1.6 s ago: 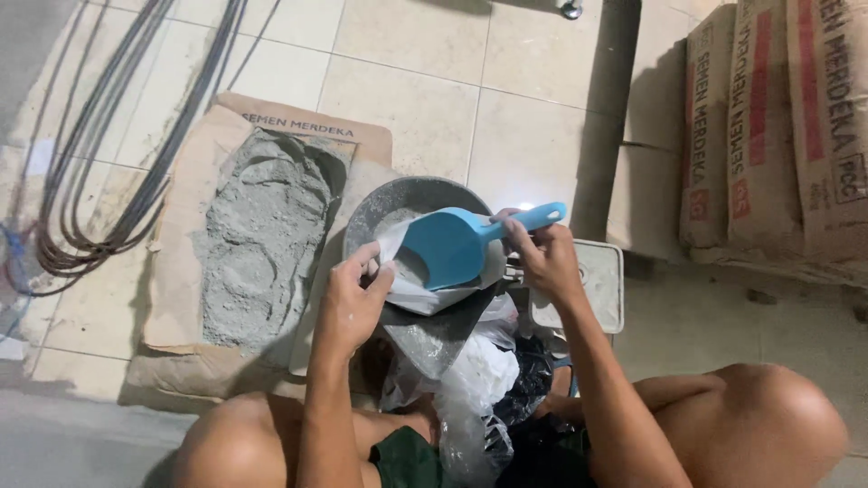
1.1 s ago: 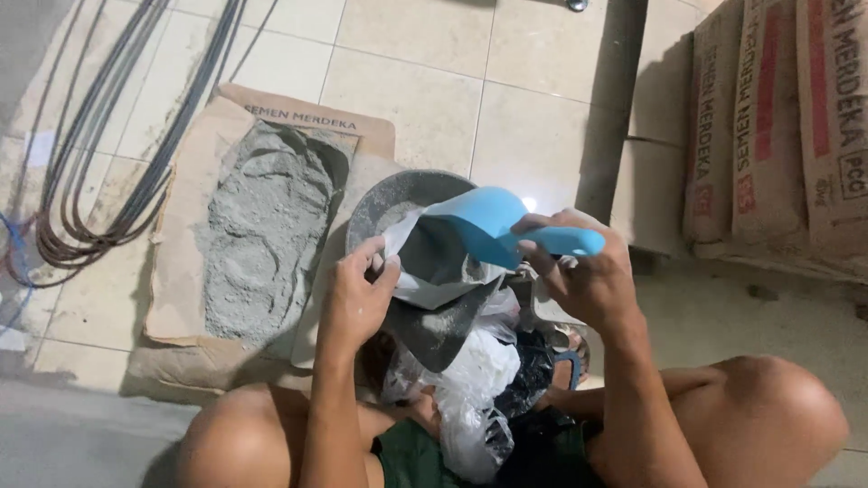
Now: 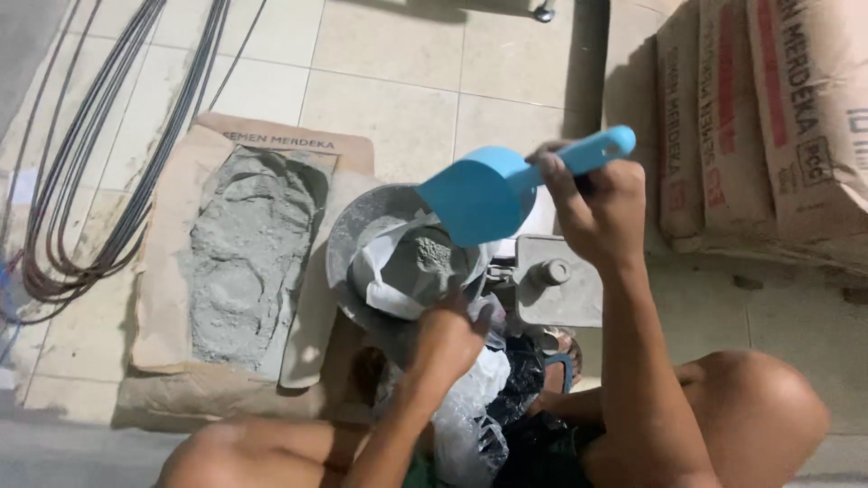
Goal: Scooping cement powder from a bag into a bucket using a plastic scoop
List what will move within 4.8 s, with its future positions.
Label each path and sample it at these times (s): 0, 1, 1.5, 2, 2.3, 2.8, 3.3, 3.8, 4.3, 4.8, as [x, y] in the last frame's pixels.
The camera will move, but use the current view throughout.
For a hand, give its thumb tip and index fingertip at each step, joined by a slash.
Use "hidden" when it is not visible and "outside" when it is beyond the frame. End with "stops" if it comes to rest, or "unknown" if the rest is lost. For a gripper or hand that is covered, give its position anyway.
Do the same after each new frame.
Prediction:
blue plastic scoop: [494, 191] [489, 181] [494, 169] [495, 179] [465, 236] [467, 233] [496, 222] [488, 184] [515, 185] [508, 178]
left hand: [494, 312]/[469, 305] [486, 274]/[492, 271] [465, 283]/[469, 261] [388, 258]/[351, 241] [377, 247]/[375, 244] [377, 263]/[353, 267] [389, 261]/[373, 268] [508, 267]/[472, 252] [485, 264]/[475, 272] [475, 264]/[472, 270]
right hand: [542, 160]/[535, 159] [595, 132]/[561, 146] [607, 133]/[572, 141] [606, 153]/[573, 160] [511, 208]/[508, 220] [508, 215]/[502, 223] [557, 193]/[547, 213] [560, 135]/[543, 158] [619, 140]/[589, 157] [631, 133]/[591, 145]

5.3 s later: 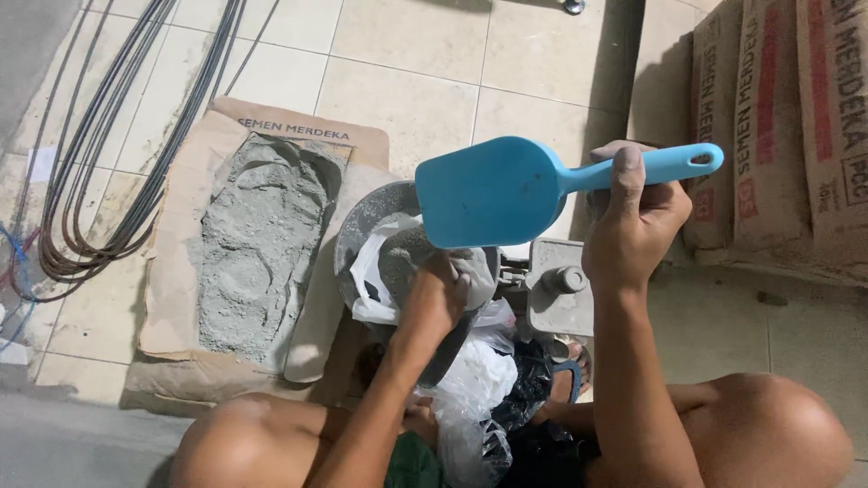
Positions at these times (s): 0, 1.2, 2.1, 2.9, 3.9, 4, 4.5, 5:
blue plastic scoop: [507, 190] [464, 167] [443, 151] [427, 137] [415, 187] [407, 182] [334, 135] [287, 148]
white plastic bag of cement powder: [416, 268] [428, 268] [433, 258] [429, 249] [424, 265] [419, 262] [434, 254] [403, 248]
left hand: [478, 270]/[465, 276] [465, 314]/[494, 290] [382, 263]/[390, 280] [382, 247]/[392, 271] [382, 261]/[373, 273] [394, 277]/[368, 272] [407, 293]/[394, 293] [408, 284]/[417, 277]
right hand: [633, 144]/[596, 156] [610, 164]/[571, 150] [551, 191]/[535, 177] [554, 177]/[533, 157] [533, 224]/[514, 207] [525, 226]/[505, 205] [419, 103]/[399, 97] [308, 155]/[297, 153]

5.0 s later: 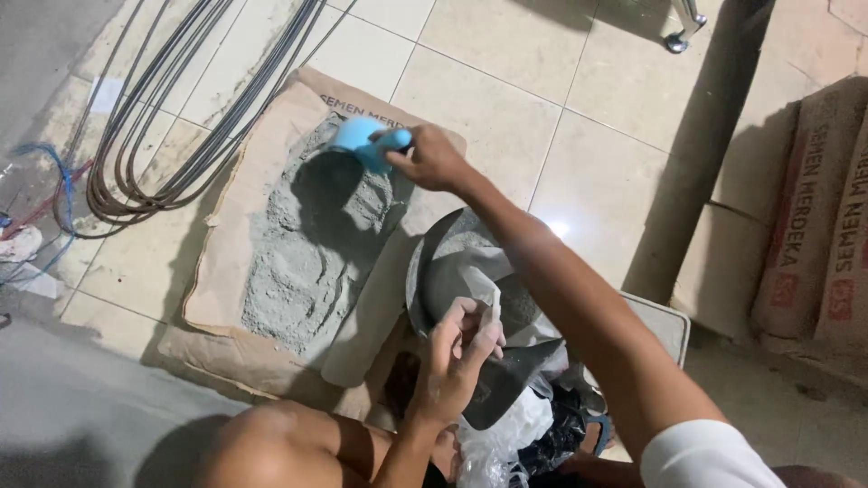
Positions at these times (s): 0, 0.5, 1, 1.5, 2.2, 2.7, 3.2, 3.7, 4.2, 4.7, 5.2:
blue plastic scoop: [366, 141] [357, 192] [333, 196] [346, 184] [432, 172] [502, 160] [496, 174] [521, 168] [540, 194] [488, 153] [548, 250]
white plastic bag of cement powder: [491, 287] [499, 294] [500, 302] [492, 297] [496, 307] [512, 306] [502, 294] [500, 302] [493, 302] [487, 301] [507, 324]
left hand: [493, 331]/[498, 322] [478, 314]/[483, 308] [486, 320]/[488, 310] [488, 325]/[484, 312] [475, 308]/[470, 333] [471, 314]/[465, 319] [475, 264]/[465, 264] [475, 299]/[429, 274] [465, 310]/[440, 323] [475, 345]/[442, 350] [461, 301]/[447, 284]
right hand: [387, 153]/[374, 147] [373, 156]/[380, 178] [357, 164]/[356, 186] [415, 148]/[397, 160] [545, 218]/[520, 216] [612, 241]/[584, 211] [599, 269]/[569, 233] [610, 269]/[586, 234] [617, 293]/[595, 258] [586, 234]/[558, 204] [692, 279]/[648, 263]

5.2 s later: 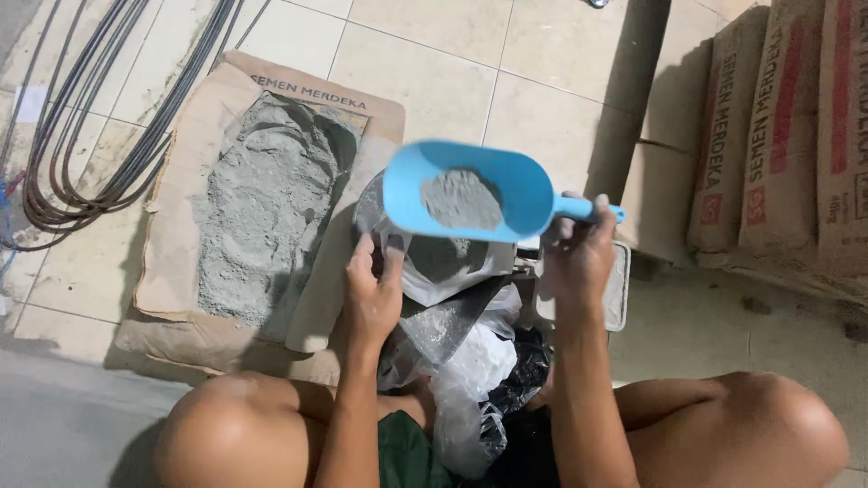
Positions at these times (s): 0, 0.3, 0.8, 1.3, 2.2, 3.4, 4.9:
blue plastic scoop: [484, 194] [515, 228] [487, 229] [471, 209] [461, 185] [505, 204] [480, 130]
left hand: [399, 241]/[389, 232] [399, 252]/[405, 243] [396, 252]/[398, 230] [398, 250]/[395, 224] [394, 252]/[392, 230] [410, 254]/[396, 227] [397, 233]/[401, 260]
right hand: [611, 199]/[574, 192] [641, 193]/[600, 198] [599, 195]/[565, 201] [552, 133]/[517, 149] [497, 82]/[470, 114] [630, 173]/[591, 183] [551, 201]/[542, 180]

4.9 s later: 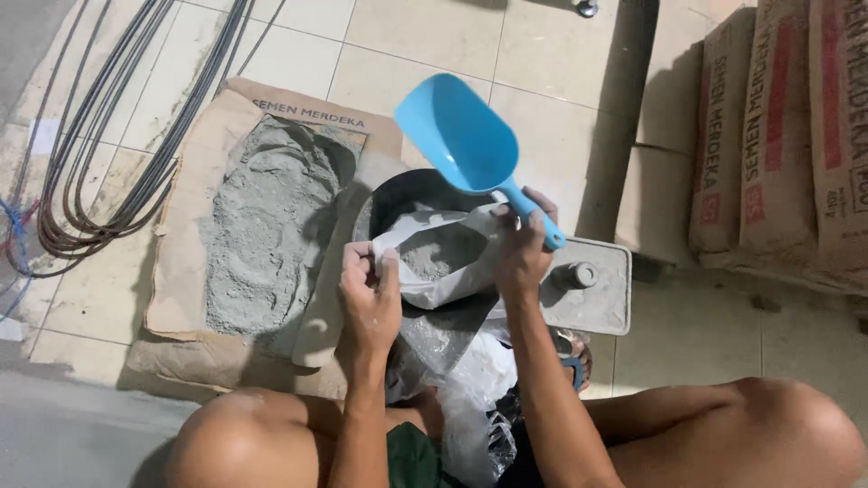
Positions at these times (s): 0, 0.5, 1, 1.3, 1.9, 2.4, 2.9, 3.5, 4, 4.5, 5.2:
blue plastic scoop: [467, 142] [408, 167] [446, 162] [447, 190] [445, 165] [314, 153] [306, 143] [283, 162] [280, 175] [289, 193] [274, 203]
left hand: [388, 247]/[394, 274] [388, 245]/[384, 255] [500, 278]/[471, 266] [524, 266]/[506, 264] [462, 287]/[459, 270] [414, 279]/[404, 285] [413, 280]/[412, 275] [419, 279]/[418, 282] [416, 276]/[414, 275] [420, 279]/[416, 273] [419, 279]/[413, 284]
right hand: [540, 208]/[531, 188] [507, 220]/[487, 196] [550, 183]/[529, 168] [559, 201]/[531, 187] [578, 181]/[540, 163] [352, 140]/[328, 122] [322, 151]/[313, 137] [325, 171]/[300, 161] [313, 191]/[298, 185] [309, 174]/[310, 171] [291, 191]/[287, 188]

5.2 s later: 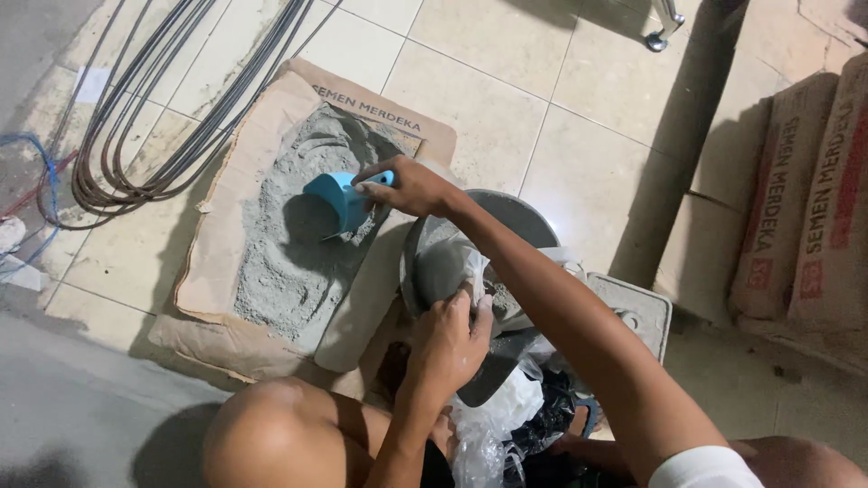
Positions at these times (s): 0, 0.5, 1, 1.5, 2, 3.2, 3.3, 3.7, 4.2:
blue plastic scoop: [340, 199] [350, 171] [383, 138] [472, 151] [502, 146] [497, 213] [509, 232] [555, 285] [549, 264]
white plastic bag of cement powder: [491, 287] [497, 283] [490, 284] [488, 283] [504, 283] [496, 289] [510, 300] [499, 286] [499, 296]
left hand: [485, 303]/[474, 305] [484, 302]/[466, 292] [475, 300]/[462, 293] [476, 291]/[471, 295] [480, 281]/[453, 280] [465, 277]/[438, 264] [460, 271]/[457, 301] [458, 280]/[463, 280] [462, 285]/[453, 265]
right hand: [361, 190]/[354, 185] [416, 149]/[408, 151] [491, 174]/[468, 165] [578, 237]/[542, 207] [598, 232]/[571, 197] [641, 255]/[585, 231] [661, 256]/[603, 238] [706, 259]/[647, 263] [674, 259]/[626, 265]

